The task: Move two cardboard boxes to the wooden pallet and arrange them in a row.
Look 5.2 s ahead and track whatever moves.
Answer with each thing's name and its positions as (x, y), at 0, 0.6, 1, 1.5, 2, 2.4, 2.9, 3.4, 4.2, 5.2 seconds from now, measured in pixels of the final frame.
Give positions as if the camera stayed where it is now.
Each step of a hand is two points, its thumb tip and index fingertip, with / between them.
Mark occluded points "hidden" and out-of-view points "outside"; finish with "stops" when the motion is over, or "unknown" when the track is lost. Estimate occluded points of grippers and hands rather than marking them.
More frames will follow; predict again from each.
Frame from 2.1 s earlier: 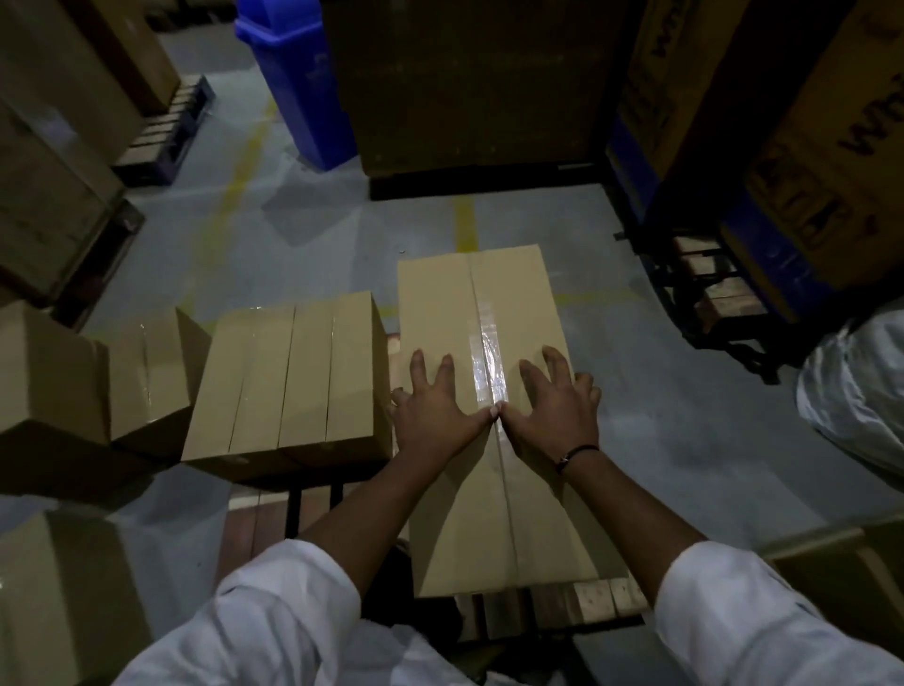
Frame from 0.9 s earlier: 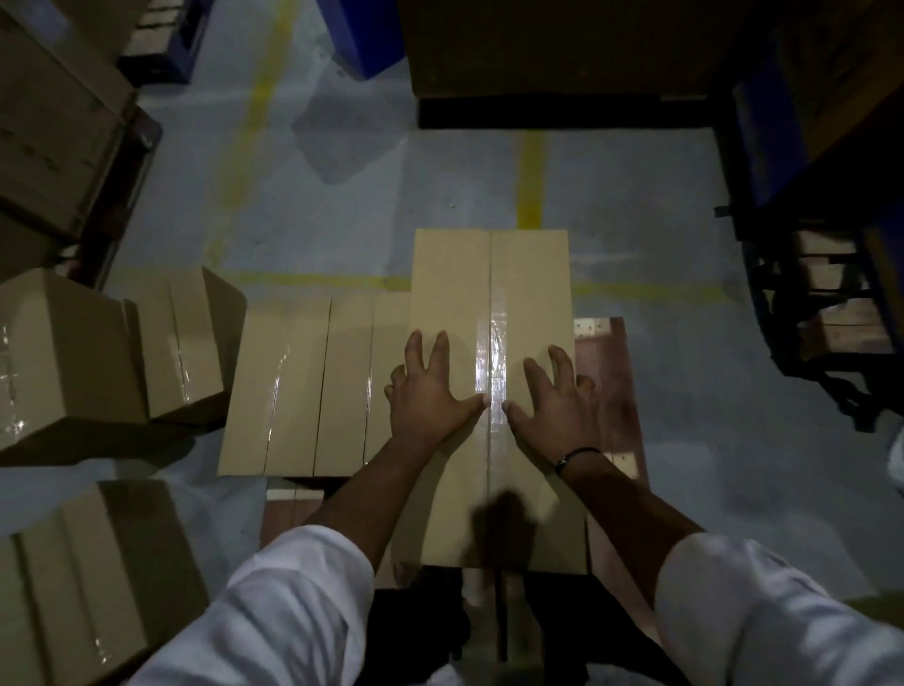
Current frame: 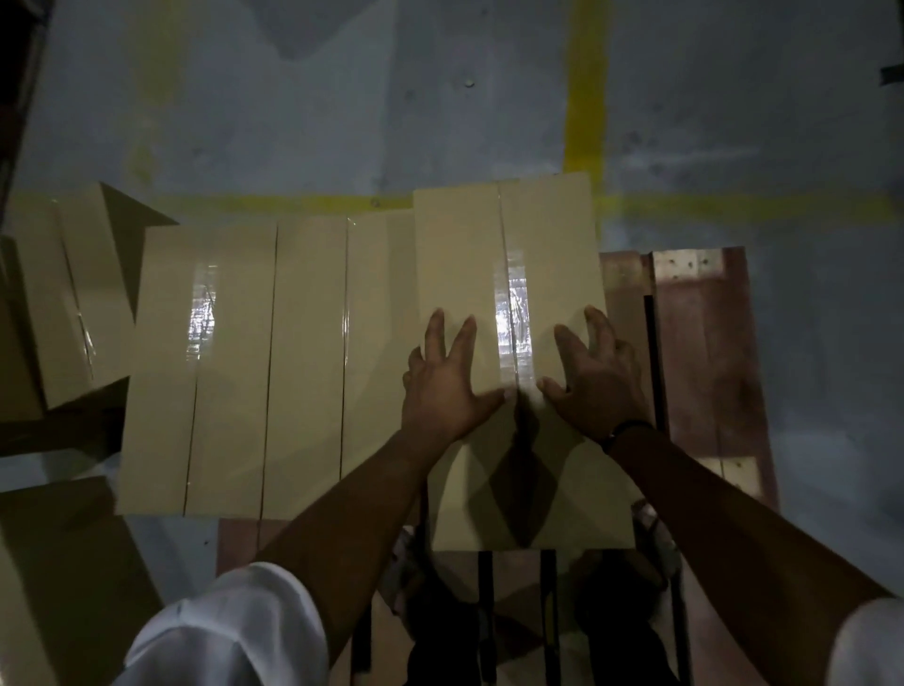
left hand: (514, 392)/(470, 317) (489, 380)/(452, 311) (449, 418)/(421, 359) (418, 438)/(416, 372) (418, 445)/(418, 372) (423, 448)/(419, 373) (456, 426)/(428, 378) (437, 430)/(439, 379) (442, 444)/(439, 394) (381, 616)/(394, 547)
right hand: (544, 386)/(560, 332) (543, 382)/(547, 332) (550, 391)/(581, 336) (537, 421)/(596, 370) (542, 430)/(594, 367) (542, 427)/(593, 364) (551, 419)/(602, 365) (554, 437)/(590, 375) (508, 432)/(533, 374) (465, 600)/(489, 500)

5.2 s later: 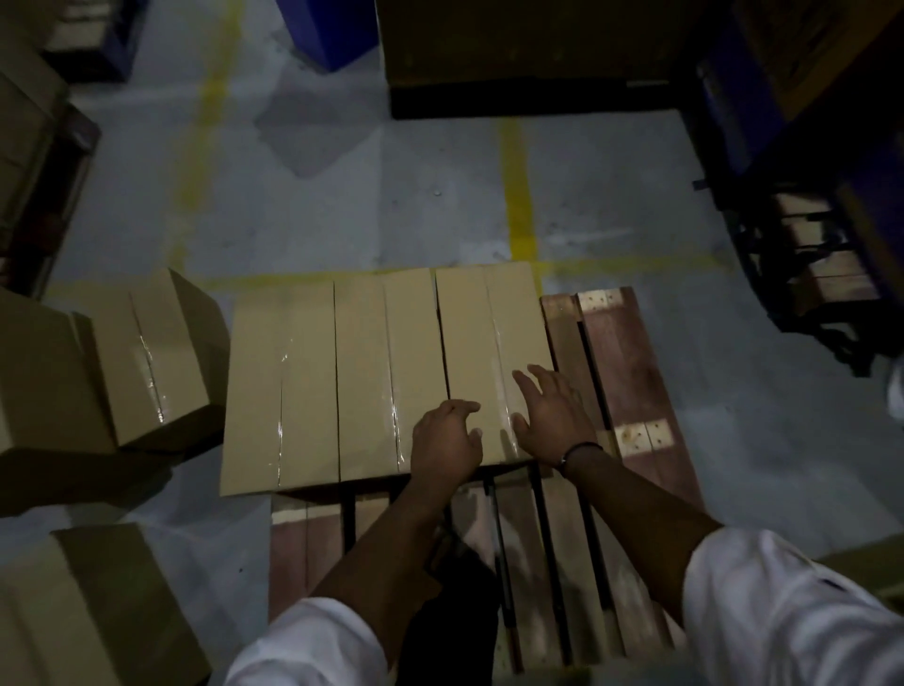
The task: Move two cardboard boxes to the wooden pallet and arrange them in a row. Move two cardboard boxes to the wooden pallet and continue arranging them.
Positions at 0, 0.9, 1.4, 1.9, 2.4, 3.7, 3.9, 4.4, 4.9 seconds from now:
left hand: (476, 432)/(475, 406) outside outside outside outside outside outside outside outside
right hand: (516, 413)/(519, 369) outside unknown

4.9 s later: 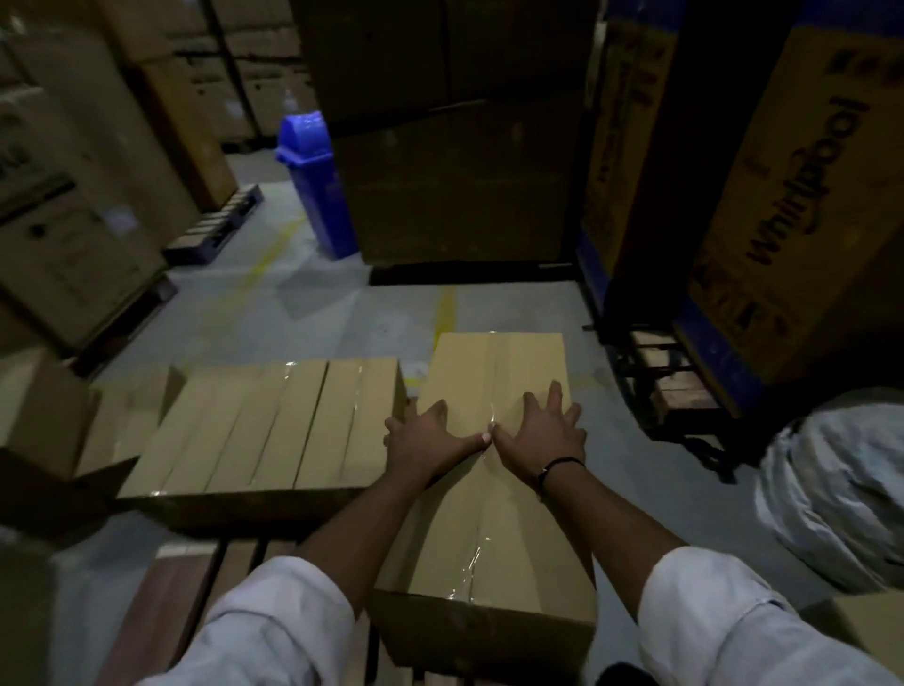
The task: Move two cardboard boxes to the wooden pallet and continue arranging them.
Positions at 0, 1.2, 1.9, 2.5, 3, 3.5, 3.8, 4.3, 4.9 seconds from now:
taped brown cardboard box: (489, 460) (476, 412) (435, 417) (432, 421) stops
left hand: (489, 435)/(441, 412) (478, 376)/(439, 371) (421, 402)/(401, 393) (411, 465)/(399, 427) (390, 487)/(400, 435) stops
right hand: (491, 425)/(525, 400) (481, 376)/(494, 364) (435, 401)/(446, 386) (438, 433)/(448, 416) (444, 456)/(450, 431) (443, 454)/(452, 425) (446, 450)/(452, 424) (445, 447)/(455, 424) (442, 436)/(458, 417)

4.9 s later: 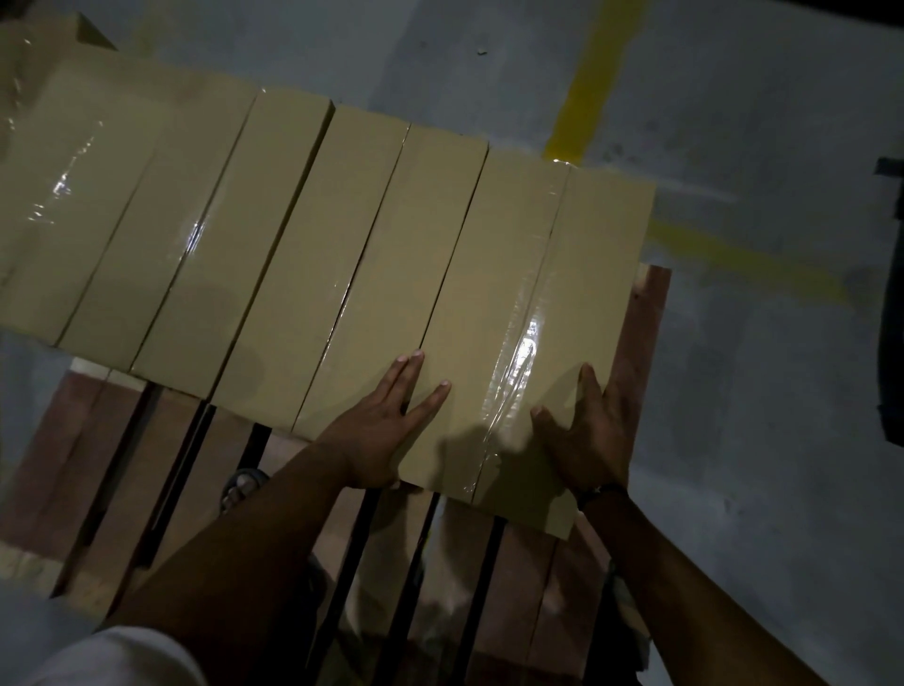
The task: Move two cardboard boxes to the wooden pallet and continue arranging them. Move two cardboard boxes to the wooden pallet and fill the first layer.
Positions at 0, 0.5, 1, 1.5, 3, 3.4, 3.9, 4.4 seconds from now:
taped brown cardboard box: (520, 330) (521, 329) (499, 327) stops
left hand: (401, 479)/(446, 375) (404, 482)/(444, 376) (618, 627)/(582, 542) outside unknown
right hand: (539, 406)/(591, 364) (534, 415)/(587, 364) (658, 548)/(702, 418) outside unknown

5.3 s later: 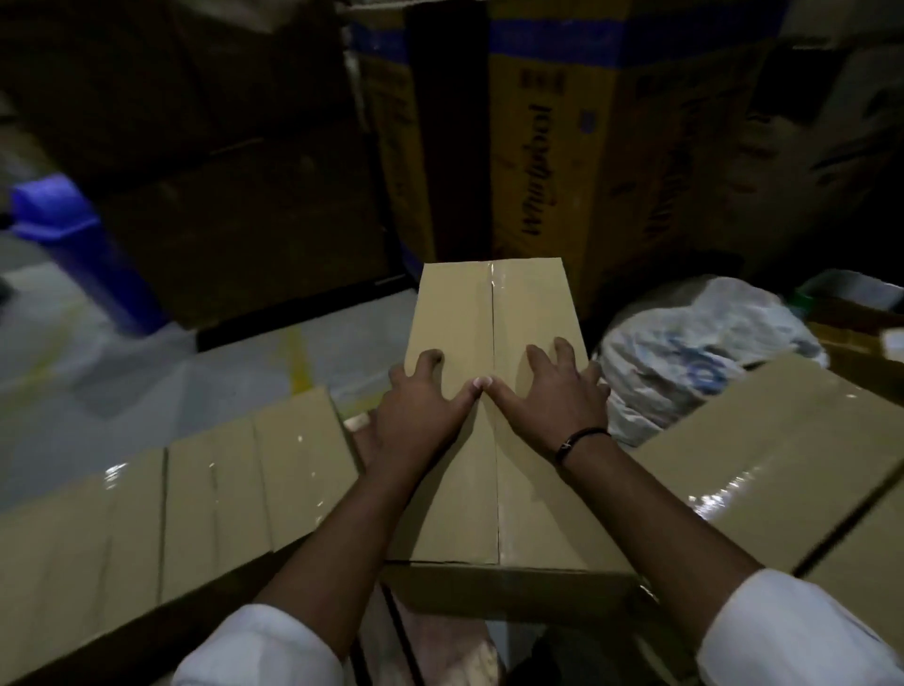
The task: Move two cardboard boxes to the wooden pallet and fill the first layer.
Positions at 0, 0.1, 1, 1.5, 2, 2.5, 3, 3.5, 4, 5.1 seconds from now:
taped brown cardboard box: (261, 488) (261, 488) (261, 488) (261, 488) (261, 488) (261, 488) (261, 488) (261, 488) (299, 465) (294, 456)
taped brown cardboard box: (497, 407) (437, 416) (387, 369) (377, 400) (377, 415) stops
left hand: (470, 377)/(429, 355) (417, 384)/(376, 365) (383, 370)/(349, 361) (374, 403)/(348, 398) (373, 424)/(351, 416) (377, 441)/(348, 423) (377, 446)/(349, 426) (348, 450)/(320, 439) (304, 477)/(267, 474) (267, 451)/(263, 481)
right hand: (480, 378)/(523, 351) (425, 384)/(468, 356) (387, 359)/(402, 343) (384, 400)/(390, 386) (383, 418)/(390, 402) (397, 414)/(412, 399) (394, 416)/(412, 401) (373, 427)/(378, 411) (326, 449)/(332, 435) (326, 450)/(335, 436)

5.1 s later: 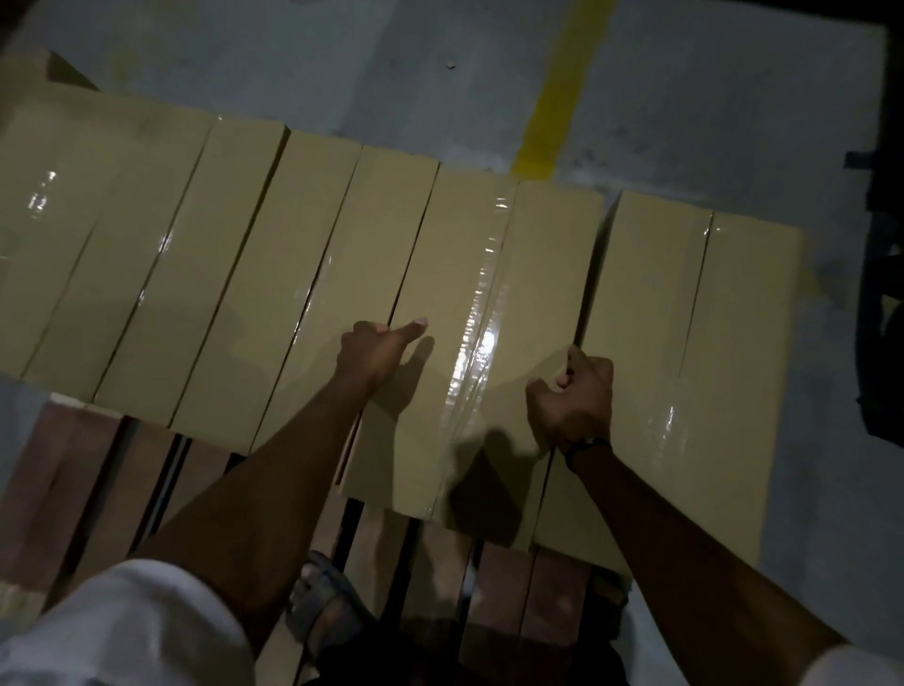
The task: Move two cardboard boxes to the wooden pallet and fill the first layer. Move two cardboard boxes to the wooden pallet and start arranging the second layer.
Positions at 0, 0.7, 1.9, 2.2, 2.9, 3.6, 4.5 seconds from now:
taped brown cardboard box: (475, 344) (486, 348) (470, 355) (471, 346) (474, 352) (443, 378) (285, 657)
taped brown cardboard box: (681, 389) (676, 393) (646, 391) (650, 386) (644, 377) (646, 385) (646, 385)
left hand: (433, 314)/(401, 339) (613, 436)/(577, 364) (494, 535)/(546, 452) (500, 519)/(552, 448) (515, 538)/(547, 445) (300, 509)/(352, 457) outside
right hand: (537, 381)/(569, 353) (750, 410)/(771, 415) (579, 569)/(614, 481) (584, 571)/(616, 477) (616, 577)/(624, 473) (522, 549)/(521, 498) outside

